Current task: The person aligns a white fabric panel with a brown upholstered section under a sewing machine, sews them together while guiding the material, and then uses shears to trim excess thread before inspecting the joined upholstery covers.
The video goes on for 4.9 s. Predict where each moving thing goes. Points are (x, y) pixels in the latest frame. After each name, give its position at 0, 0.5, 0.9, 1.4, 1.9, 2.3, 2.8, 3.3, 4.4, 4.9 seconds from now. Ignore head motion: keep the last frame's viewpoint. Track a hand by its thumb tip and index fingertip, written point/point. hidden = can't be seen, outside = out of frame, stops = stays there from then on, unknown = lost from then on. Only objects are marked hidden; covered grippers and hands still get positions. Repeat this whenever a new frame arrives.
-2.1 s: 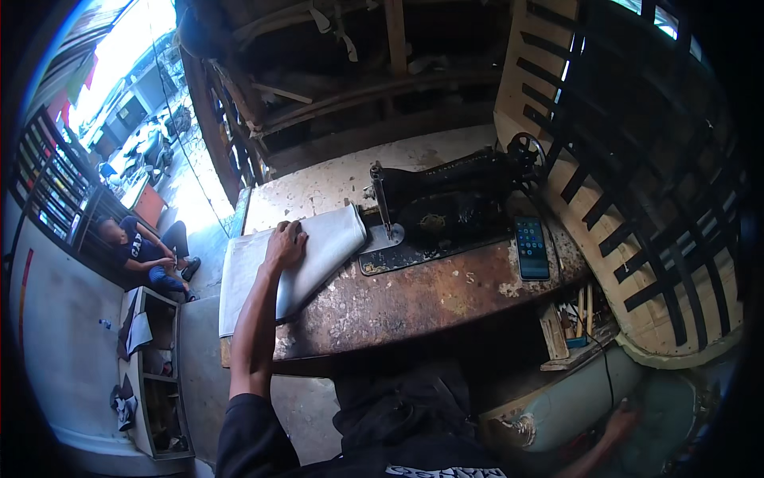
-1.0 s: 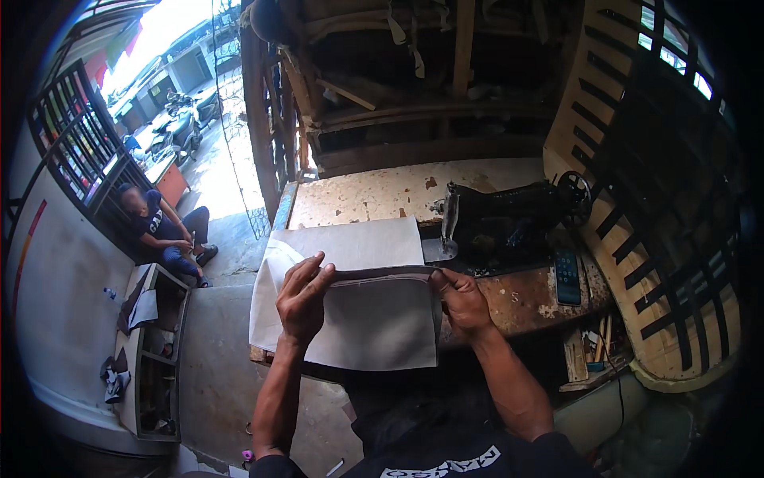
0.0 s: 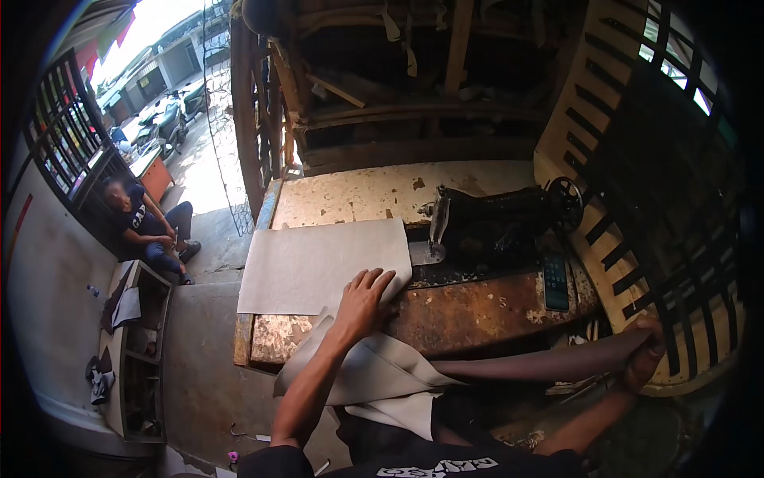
white-backed brown rectangular fabric panel: (525, 366) (462, 335) (405, 351) (418, 346) (324, 224) (413, 126) (546, 203) (437, 264) (336, 339) (359, 325)
white-backed brown rectangular fabric panel: (322, 266) (284, 305) (254, 334) (267, 343) hidden hidden hidden hidden hidden hidden
left hand: (390, 294)/(389, 279) (349, 245)/(391, 218) (337, 299)/(363, 283) (381, 304)/(389, 268) (270, 130)/(219, 112) (291, 244)/(280, 224) (331, 303)/(332, 290) (219, 301)/(220, 286) (109, 301)/(114, 298) (352, 262)/(352, 251)
right hand: (637, 334)/(636, 328) (418, 317)/(409, 291) (353, 311)/(349, 288) (371, 301)/(357, 272) outside unknown

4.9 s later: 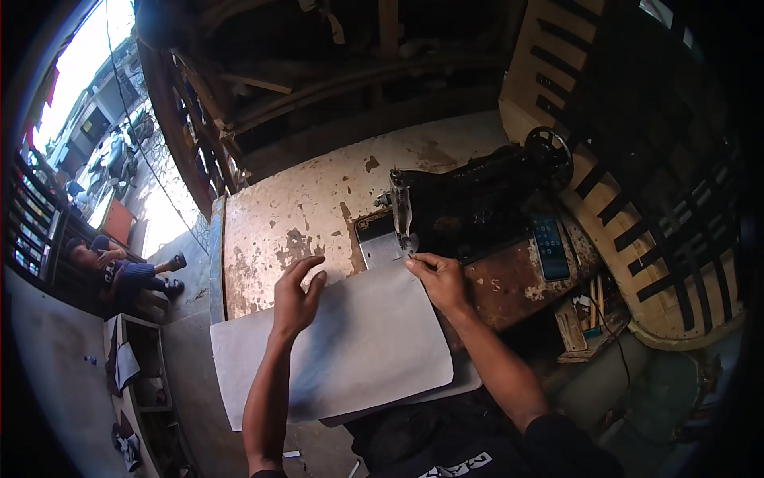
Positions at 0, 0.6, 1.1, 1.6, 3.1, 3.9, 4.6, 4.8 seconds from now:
white-backed brown rectangular fabric panel: (340, 341) (326, 340) (328, 341) (330, 339) (324, 330) (321, 334) stops
left hand: (313, 274)/(310, 260) (391, 253)/(387, 250) (396, 281)/(397, 262) (410, 293)/(402, 262) (406, 286)/(398, 254) stops
right hand: (406, 263)/(408, 260) (416, 310)/(420, 305) (412, 266)/(418, 260) (416, 257)/(420, 259) (413, 284)/(417, 284) (540, 120)/(545, 124) (578, 160)/(566, 159) (556, 179)/(546, 174)

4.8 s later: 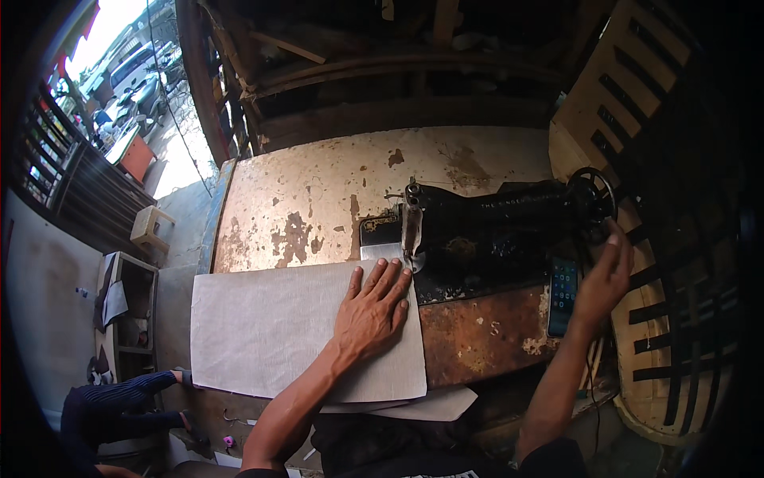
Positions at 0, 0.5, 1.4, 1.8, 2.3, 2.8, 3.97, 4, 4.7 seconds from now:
white-backed brown rectangular fabric panel: (301, 330) (304, 329) (304, 327) (304, 320) (312, 320) (318, 324) stops
left hand: (401, 303)/(406, 270) (403, 304)/(407, 269) (402, 309)/(408, 273) (402, 299)/(409, 263) (396, 338)/(404, 305) (384, 381)/(391, 371) (393, 392)/(397, 385) stops
right hand: (595, 234)/(585, 223) (428, 233)/(423, 213) (426, 220)/(418, 204) (427, 232)/(423, 211) (441, 325)/(439, 315) (428, 382)/(427, 369) (422, 393)/(419, 387) stops

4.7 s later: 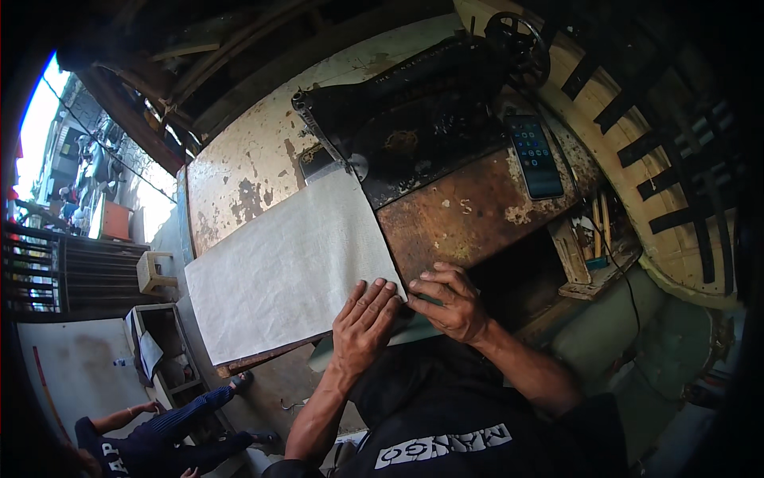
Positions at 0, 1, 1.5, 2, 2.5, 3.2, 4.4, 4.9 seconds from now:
white-backed brown rectangular fabric panel: (292, 268) (292, 266) (292, 268) (292, 267) (286, 270) (280, 268) (274, 256) (267, 246)
left hand: (389, 310)/(394, 300) (393, 314)/(400, 297) (393, 306)/(396, 296) (394, 307)/(395, 295) (390, 287)/(391, 269) (391, 263)/(377, 222) unknown
right hand: (421, 310)/(412, 301) (428, 308)/(411, 298) (418, 304)/(411, 295) (417, 303)/(414, 295) (420, 305)/(411, 296) (417, 304)/(410, 294) (413, 285)/(402, 269) (408, 273)/(398, 255)

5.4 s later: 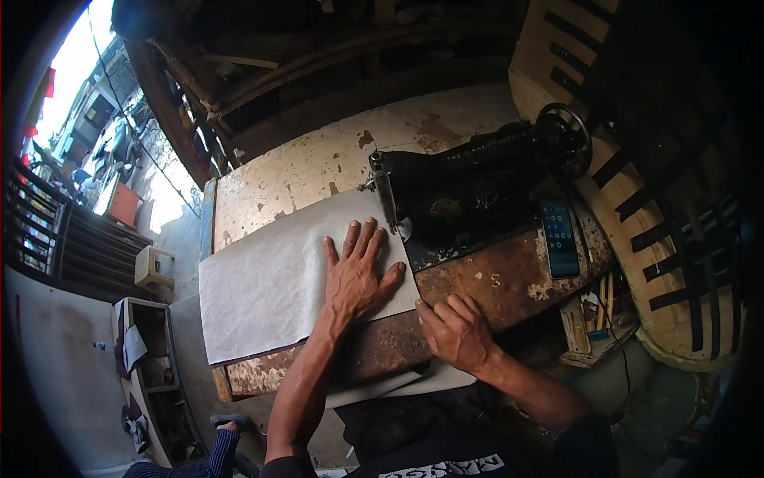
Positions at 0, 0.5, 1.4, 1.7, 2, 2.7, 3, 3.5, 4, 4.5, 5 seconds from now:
white-backed brown rectangular fabric panel: (298, 277) (296, 265) (286, 247) (290, 245) (287, 244) (286, 243) (292, 240) (293, 234) (290, 234) (291, 223) (294, 219)
left hand: (399, 268)/(377, 229) (395, 256)/(374, 217) (387, 244)/(385, 218) (390, 280)/(397, 263) (386, 274)/(394, 260) (386, 265)/(392, 252) (383, 274)/(395, 257) (381, 274)/(393, 258) (377, 269)/(395, 252) (378, 265)/(391, 243) (375, 263)/(391, 243)
right hand: (428, 323)/(422, 302) (423, 312)/(418, 291) (421, 292)/(412, 266) (422, 288)/(413, 264) (420, 283)/(410, 262) (395, 287)/(398, 267) (395, 289)/(399, 272) (409, 283)/(405, 256) (409, 276)/(406, 252) (406, 265)/(404, 241) (409, 215)/(408, 214)

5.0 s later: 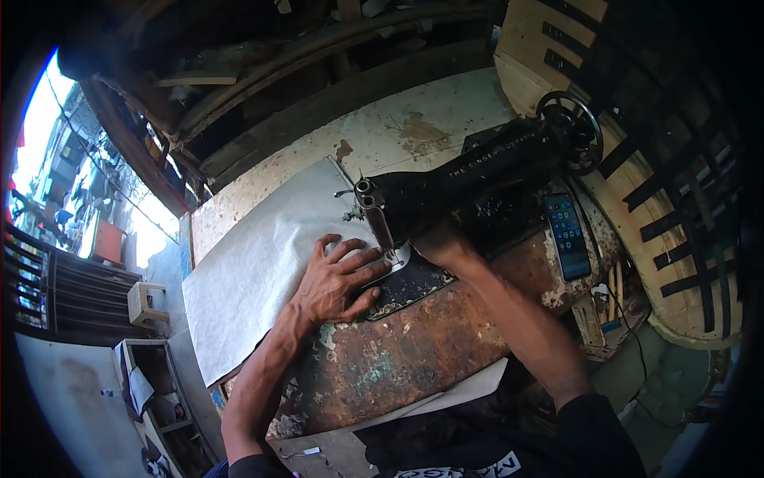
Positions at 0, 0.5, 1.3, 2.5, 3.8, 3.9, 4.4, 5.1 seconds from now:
white-backed brown rectangular fabric panel: (275, 261) (269, 248) (266, 253) (264, 304) stops
curved white-backed brown fabric pieces: (436, 400) (436, 400) (436, 400) (424, 402) (272, 349) (240, 325) (333, 351) (354, 388)
left hand: (372, 290)/(386, 267) (367, 278)/(380, 257) (370, 288)/(386, 268) (427, 439)/(442, 425) (34, 331)/(33, 314) unknown
right hand: (402, 230)/(399, 228) (390, 211)/(380, 197) (397, 211)/(387, 197) (459, 411)/(458, 395) (478, 320)/(473, 299) (533, 320)/(537, 307) (432, 398)/(437, 387) (565, 365)/(572, 349)

